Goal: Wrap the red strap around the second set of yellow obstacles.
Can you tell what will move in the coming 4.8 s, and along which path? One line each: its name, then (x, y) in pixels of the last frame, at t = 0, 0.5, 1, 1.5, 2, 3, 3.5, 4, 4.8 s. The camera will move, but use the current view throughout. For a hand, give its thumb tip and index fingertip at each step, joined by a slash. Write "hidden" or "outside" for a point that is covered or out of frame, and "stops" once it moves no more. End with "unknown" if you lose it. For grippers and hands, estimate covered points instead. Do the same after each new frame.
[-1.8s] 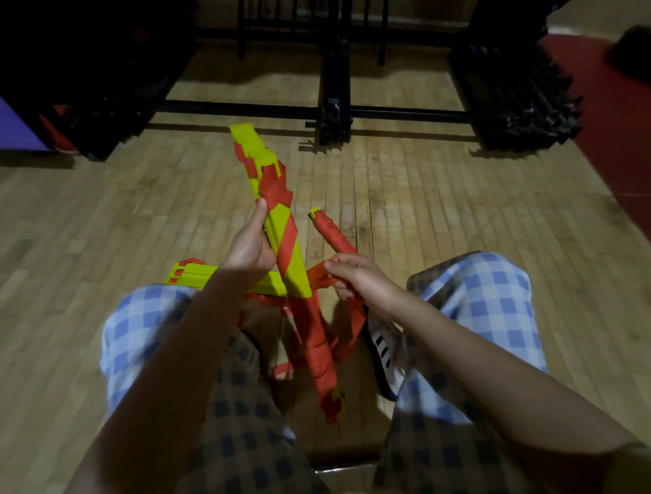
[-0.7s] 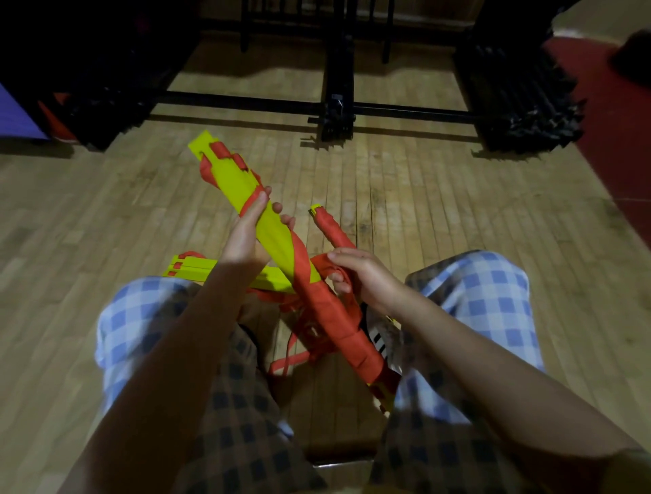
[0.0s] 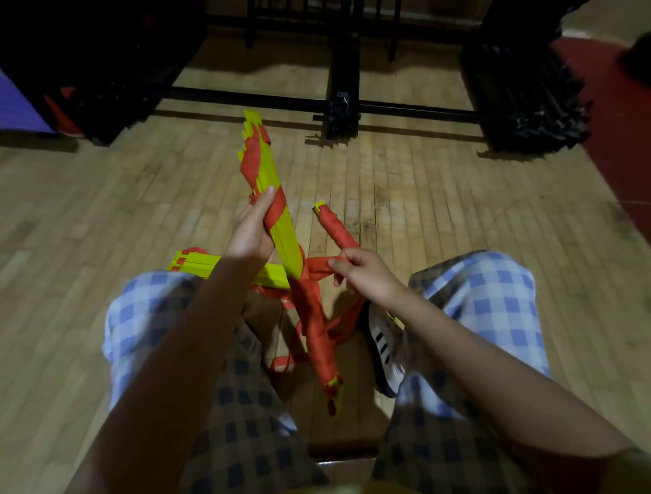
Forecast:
bundle of yellow slats: (291, 260) (290, 262) (288, 263) (291, 266) (290, 262) (284, 271) (290, 266) (306, 268) (301, 267)
left hand: (275, 188)/(278, 200) (274, 190)/(270, 192) (283, 204)/(276, 199) (250, 183)/(267, 199) (260, 175)/(282, 188) (284, 196)/(283, 198) (240, 171)/(280, 191) (273, 174)/(292, 180) (248, 170)/(273, 176)
right hand: (329, 260)/(337, 276) (336, 272)/(351, 281) (331, 265)/(340, 274) (326, 262)/(342, 272) (324, 266)/(336, 275) (318, 273)/(328, 287) (322, 263)/(333, 275) (328, 256)/(337, 266) (324, 258)/(323, 265)

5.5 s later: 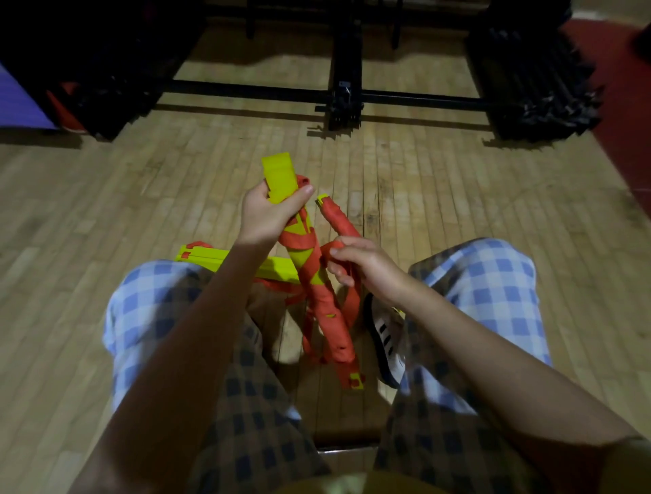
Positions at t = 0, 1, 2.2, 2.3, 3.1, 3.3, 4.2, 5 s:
bundle of yellow slats: (310, 270) (309, 270) (307, 260) (305, 265) (279, 284) (282, 291) (273, 280) (266, 274)
red strap: (329, 253) (329, 263) (332, 221) (327, 225) (307, 255) (306, 262) (299, 265) (299, 258)
left hand: (308, 186)/(303, 186) (269, 169)/(277, 183) (286, 213)/(328, 241) (290, 228)/(317, 247) (271, 232)/(289, 252) (271, 237)/(290, 250) (290, 236)/(295, 254) (267, 222)/(284, 234)
right hand: (327, 250)/(332, 264) (309, 261)/(339, 276) (346, 222)/(340, 234) (339, 229)/(338, 234) (313, 253)/(321, 267) (311, 256)/(318, 270) (310, 260)/(315, 274) (317, 245)/(322, 263)

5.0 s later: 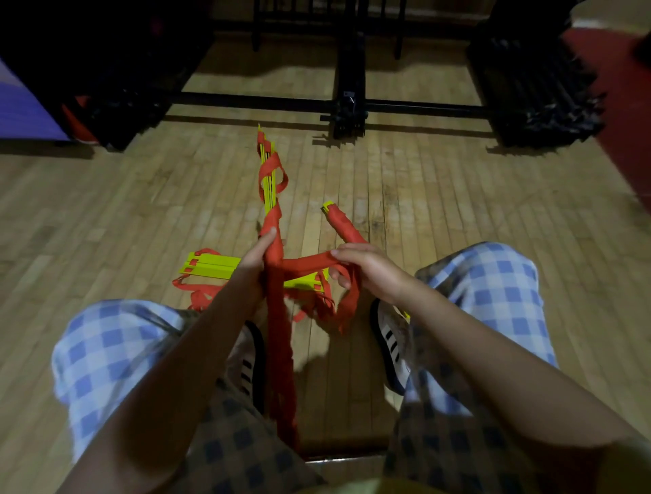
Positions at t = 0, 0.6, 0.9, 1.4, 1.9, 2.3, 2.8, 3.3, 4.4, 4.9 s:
bundle of yellow slats: (276, 280) (291, 289) (289, 285) (292, 300) (280, 267) (290, 285) (285, 287) (287, 295) (313, 284) (321, 289)
red strap: (309, 264) (321, 267) (320, 264) (321, 261) (314, 254) (319, 261) (319, 263) (330, 263) (345, 257) (353, 259)
left hand: (277, 228)/(294, 240) (282, 238)/(300, 254) (293, 241)/(313, 257) (288, 239)/(302, 261) (269, 222)/(288, 245) (303, 236)/(309, 248) (292, 236)/(306, 248) (288, 237)/(300, 258) (319, 259)/(332, 267) (331, 263)/(341, 286)
right hand: (326, 251)/(332, 268) (331, 249)/(331, 267) (331, 248)/(324, 266) (330, 246)/(342, 259) (337, 239)/(347, 247) (332, 246)/(335, 257) (344, 236)/(346, 247) (351, 241)/(361, 254) (356, 237)/(357, 233) (362, 240)/(367, 243)

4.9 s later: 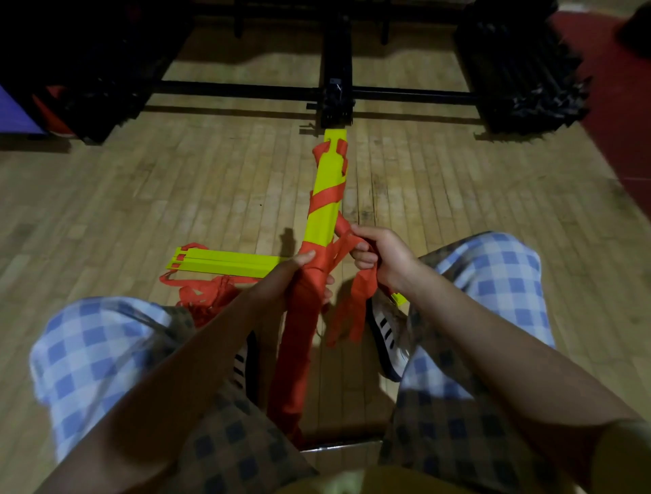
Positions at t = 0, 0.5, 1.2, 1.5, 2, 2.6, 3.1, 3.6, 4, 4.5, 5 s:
bundle of yellow slats: (309, 280) (307, 288) (306, 284) (309, 279) (298, 276) (287, 266) (297, 282) (301, 268) (289, 275) (303, 282) (304, 277)
red strap: (341, 249) (340, 256) (345, 246) (343, 245) (328, 239) (323, 236) (330, 237) (339, 229) (323, 237) (326, 248) (329, 226)
left hand: (319, 254)/(330, 276) (307, 251)/(321, 287) (335, 272)/(330, 288) (327, 261)/(331, 282) (296, 228)/(332, 243) (286, 228)/(303, 257) (295, 241)/(313, 263) (323, 267)/(321, 283) (294, 230)/(305, 247) (303, 252)/(316, 278) (303, 230)/(323, 252)
right hand: (349, 229)/(355, 232) (347, 239)/(346, 239) (347, 230)/(349, 234) (349, 225)/(347, 223) (343, 225)/(339, 228) (337, 237)/(344, 238) (345, 228)/(350, 227) (352, 224)/(361, 222) (342, 240)/(349, 238) (334, 235)/(341, 237) (344, 217)/(345, 219)

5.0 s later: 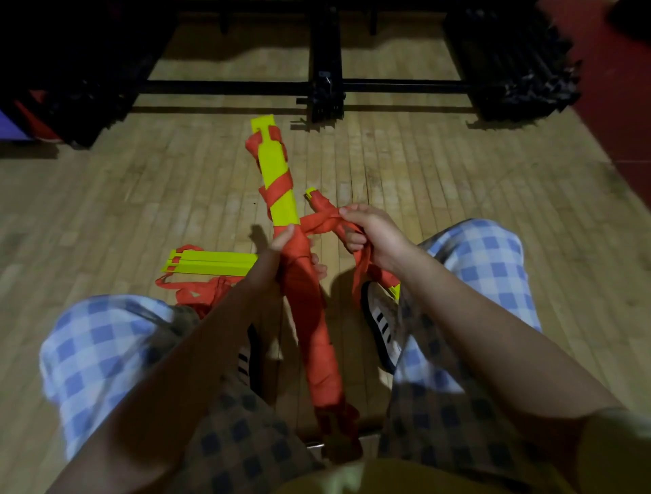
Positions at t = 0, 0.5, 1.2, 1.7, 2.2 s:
bundle of yellow slats: (299, 275) (307, 274) (308, 245) (299, 247) (309, 251)
left hand: (296, 227)/(317, 249) (289, 219)/(322, 242) (292, 209)/(312, 227) (275, 216)/(301, 235) (290, 221)/(331, 258)
right hand: (337, 213)/(338, 214) (331, 222)/(337, 224) (325, 193)/(325, 208) (322, 193)/(331, 223) (330, 201)/(343, 217)

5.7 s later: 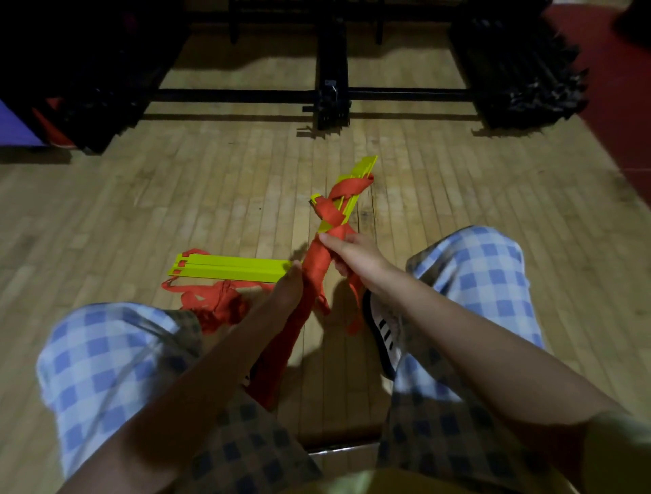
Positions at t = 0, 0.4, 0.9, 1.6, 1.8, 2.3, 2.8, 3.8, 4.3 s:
red strap: (330, 250) (327, 253) (324, 247) (321, 240) (324, 248) (330, 249) (328, 248) (327, 251) (323, 252)
left hand: (306, 255)/(319, 287) (301, 240)/(340, 271) unknown
right hand: (320, 234)/(331, 252) (323, 224)/(330, 245) (325, 233)/(334, 251) (323, 230)/(337, 243) (324, 231)/(337, 238) (329, 221)/(332, 240) (324, 220)/(331, 244) (321, 225)/(329, 246) (326, 244)/(334, 256)

